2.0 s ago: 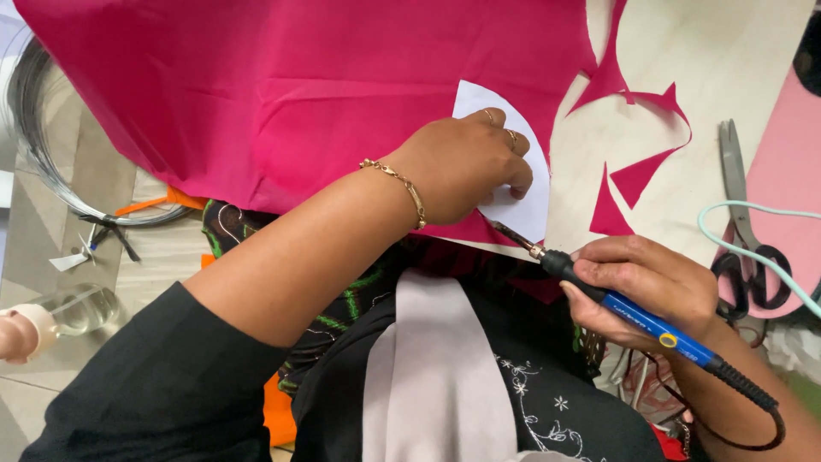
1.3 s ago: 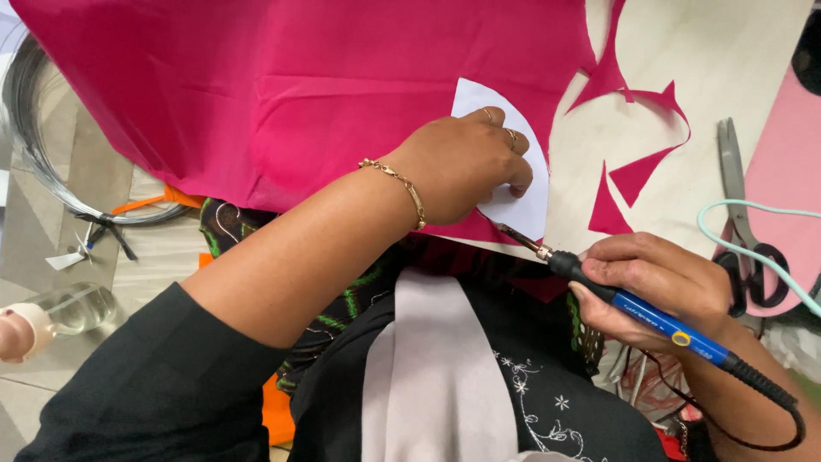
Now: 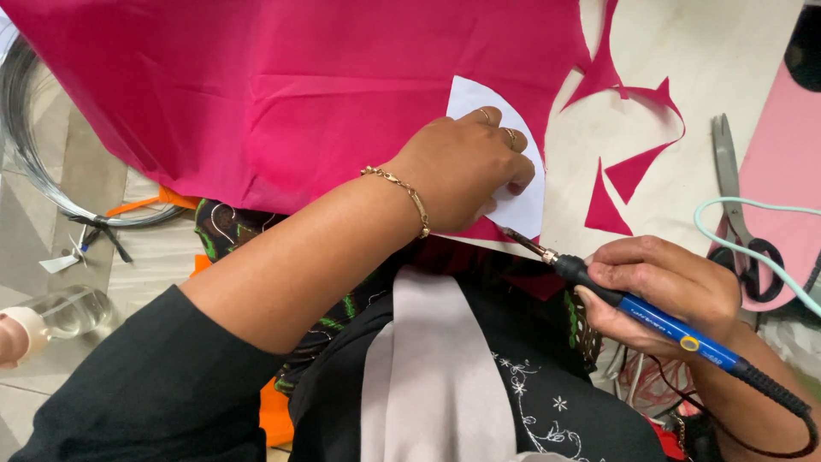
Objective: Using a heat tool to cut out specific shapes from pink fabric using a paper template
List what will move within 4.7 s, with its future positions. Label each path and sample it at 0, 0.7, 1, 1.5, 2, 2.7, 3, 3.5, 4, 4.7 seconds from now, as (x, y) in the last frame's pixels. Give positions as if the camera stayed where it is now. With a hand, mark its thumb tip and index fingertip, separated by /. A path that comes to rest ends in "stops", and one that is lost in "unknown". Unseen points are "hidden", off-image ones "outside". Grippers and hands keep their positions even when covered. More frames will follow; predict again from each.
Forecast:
blue soldering iron: (639, 309) (646, 312) (647, 312) (650, 314) (654, 317) (660, 322) (660, 321) (661, 323) (664, 325) (691, 333)
white paper petal template: (526, 155) (518, 135) stops
left hand: (486, 193)/(505, 192) (490, 195)/(508, 188) (487, 187)/(505, 188) (482, 186)/(513, 183) (500, 207)/(522, 180) (498, 205)/(521, 181) (511, 216)/(523, 180) stops
right hand: (576, 286)/(594, 276) (582, 291)/(604, 282) (582, 288)/(605, 280) (590, 293)/(608, 282) (592, 295)/(613, 286) (600, 303)/(617, 288) (598, 303)/(619, 292) (607, 305)/(621, 293) (608, 307)/(622, 293) (630, 307)/(646, 299)

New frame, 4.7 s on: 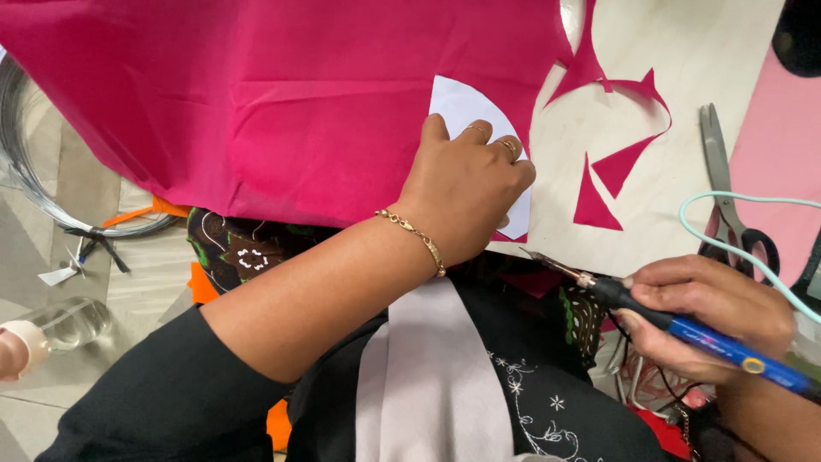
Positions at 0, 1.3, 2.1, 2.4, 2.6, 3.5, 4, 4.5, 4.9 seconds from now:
blue soldering iron: (680, 327) (676, 238) (679, 236) (682, 234) (684, 235) (694, 236) (744, 247) (665, 195) outside
white paper petal template: (499, 131) (491, 130) (492, 132) (492, 131) (493, 131) (492, 134) (478, 131) stops
left hand: (494, 217)/(507, 183) (502, 223)/(507, 184) (498, 224)/(508, 185) (498, 223)/(508, 186) (497, 222)/(507, 187) (501, 224)/(507, 187) (501, 230)/(494, 180) (504, 220)/(496, 163) (498, 188)/(503, 158)
right hand: (619, 302)/(634, 294) (629, 252)/(631, 236) (632, 248)/(637, 236) (634, 248)/(643, 234) (635, 247)/(645, 231) (644, 246)/(659, 227) (697, 237)/(714, 230) (608, 158)/(639, 157) (535, 28)/(544, 19)

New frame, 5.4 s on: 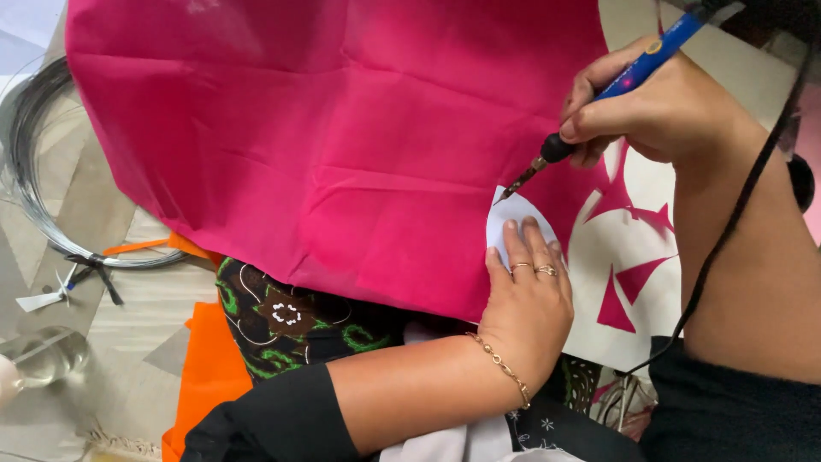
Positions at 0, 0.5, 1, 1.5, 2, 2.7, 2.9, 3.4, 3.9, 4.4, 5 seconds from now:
blue soldering iron: (605, 98) (583, 101) (574, 108) (576, 105) (578, 104) (584, 97) (584, 94) (590, 89) (594, 85) (596, 80) (598, 77)
left hand: (551, 284)/(553, 246) (550, 288)/(551, 250) (553, 287)/(551, 249) (555, 285)/(550, 250) (554, 282)/(548, 256) stops
right hand: (566, 133)/(568, 130) (549, 139)/(550, 134) (541, 148)/(538, 141) (543, 145)/(541, 135) (545, 141)/(543, 132) (550, 133)/(549, 128) (551, 131)/(551, 123) (556, 124)/(555, 116) (559, 119)/(558, 112) (560, 117)/(560, 109) (562, 114)/(562, 104)

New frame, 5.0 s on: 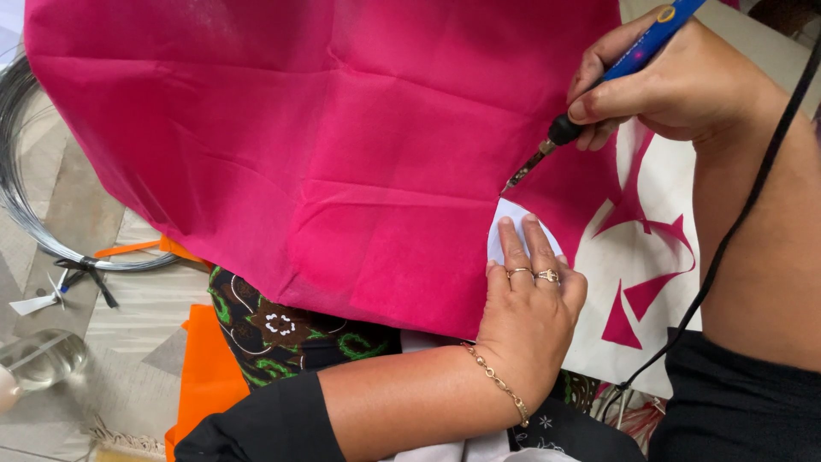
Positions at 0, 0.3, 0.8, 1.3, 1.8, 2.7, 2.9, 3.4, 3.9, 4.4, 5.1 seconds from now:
blue soldering iron: (614, 74) (627, 90) (648, 133) (755, 203) outside (811, 185) stops
white paper petal template: (518, 236) (518, 236) (518, 235) (524, 240) (523, 242) (532, 266) (532, 266) (526, 261) (562, 315) (627, 398) (554, 422)
large pink fabric sheet: (335, 144) (335, 144) (335, 144) (335, 144) (335, 144) (335, 144) (335, 144) (346, 141) (346, 155) (356, 152) (381, 157)
pink fabric petal: hidden hidden hidden hidden hidden hidden hidden (528, 285) (564, 340) (635, 441) (569, 414)
left hand: (552, 291)/(552, 271) (551, 293)/(552, 272) (554, 286)/(554, 272) (553, 282)/(555, 259) (530, 312)/(552, 239) (466, 228)/(460, 167) (470, 231)/(459, 166) (461, 231)/(457, 169) (464, 252)/(473, 206) (465, 250)/(470, 201) (517, 422)/(508, 371)
right hand: (573, 118)/(574, 106) (582, 128)/(581, 116) (594, 161)/(618, 153) (692, 197)/(716, 189) outside outside (686, 286)/(704, 249) (518, 351)/(526, 303) (565, 389)/(557, 365) outside (685, 431)/(685, 410)

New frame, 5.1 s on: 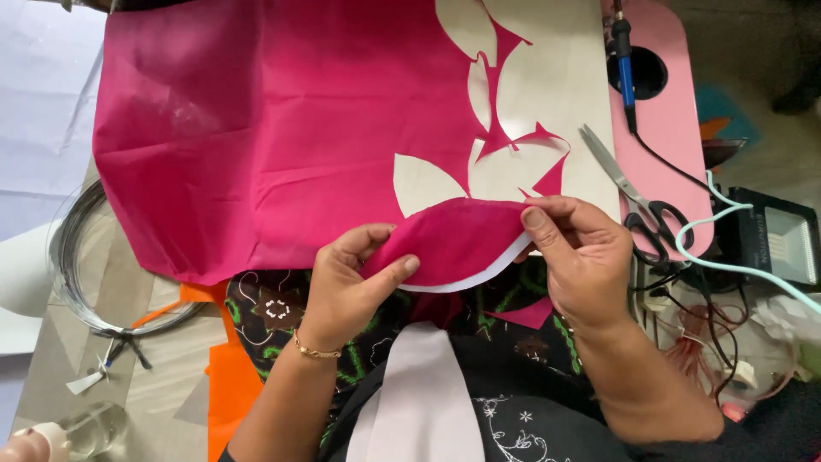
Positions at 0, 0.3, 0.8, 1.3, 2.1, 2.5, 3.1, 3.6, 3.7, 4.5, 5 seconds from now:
white paper petal template: (472, 280) (467, 272) (475, 278) (441, 246) (413, 181) (446, 181) (555, 210) (450, 157) (444, 160) (440, 163) (443, 168)
pink fabric petal: (452, 241) (450, 235) (450, 234) (472, 190) outside hidden hidden hidden hidden hidden hidden
left hand: (418, 263)/(402, 231) (419, 253)/(405, 229) (416, 251)/(402, 217) (406, 214)/(403, 213) (378, 193)/(379, 178) (395, 195)/(399, 182) (403, 222)/(393, 176) (403, 175)/(389, 184) (398, 170)/(389, 171) (425, 186)/(420, 141) (405, 165)/(416, 141)
right hand: (530, 211)/(530, 202) (530, 197)/(526, 204) (572, 197)/(582, 151) (548, 165)/(547, 162) outside (531, 104)/(534, 68) (584, 222)/(587, 199) (471, 174)/(470, 146) (467, 179)/(465, 153) (460, 193)/(467, 164) (465, 198)/(469, 176)

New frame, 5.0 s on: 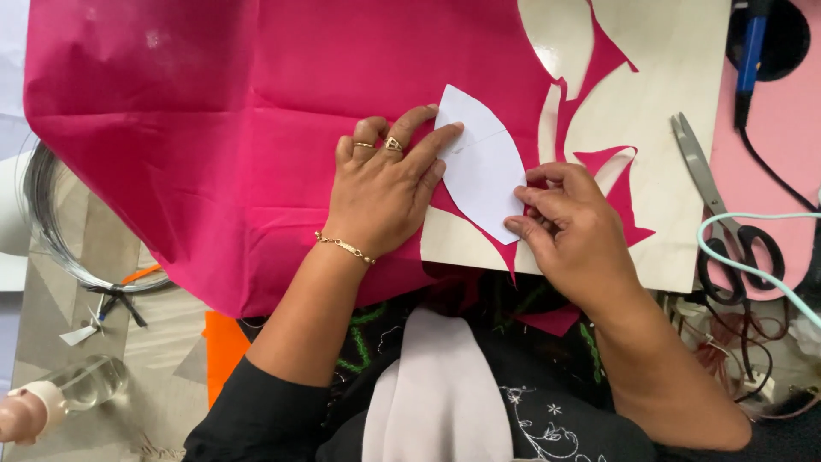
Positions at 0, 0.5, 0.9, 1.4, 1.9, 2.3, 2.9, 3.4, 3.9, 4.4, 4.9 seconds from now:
left hand: (434, 165)/(452, 131) (458, 189)/(453, 127) (455, 188)/(455, 126) (454, 184)/(457, 126) (452, 184)/(455, 126) (467, 184)/(452, 128) (485, 202)/(465, 116) (485, 198)/(466, 114) (488, 199)/(468, 114) (488, 200)/(472, 113) (488, 202)/(478, 116)
right hand: (507, 215)/(516, 187) (534, 204)/(525, 182) (537, 211)/(529, 191) (523, 216)/(521, 191) (517, 216)/(512, 201) (517, 215)/(508, 212) (522, 218)/(505, 212) (524, 218)/(513, 206) (527, 220)/(513, 208) (646, 214)/(647, 191) (774, 235)/(790, 212)

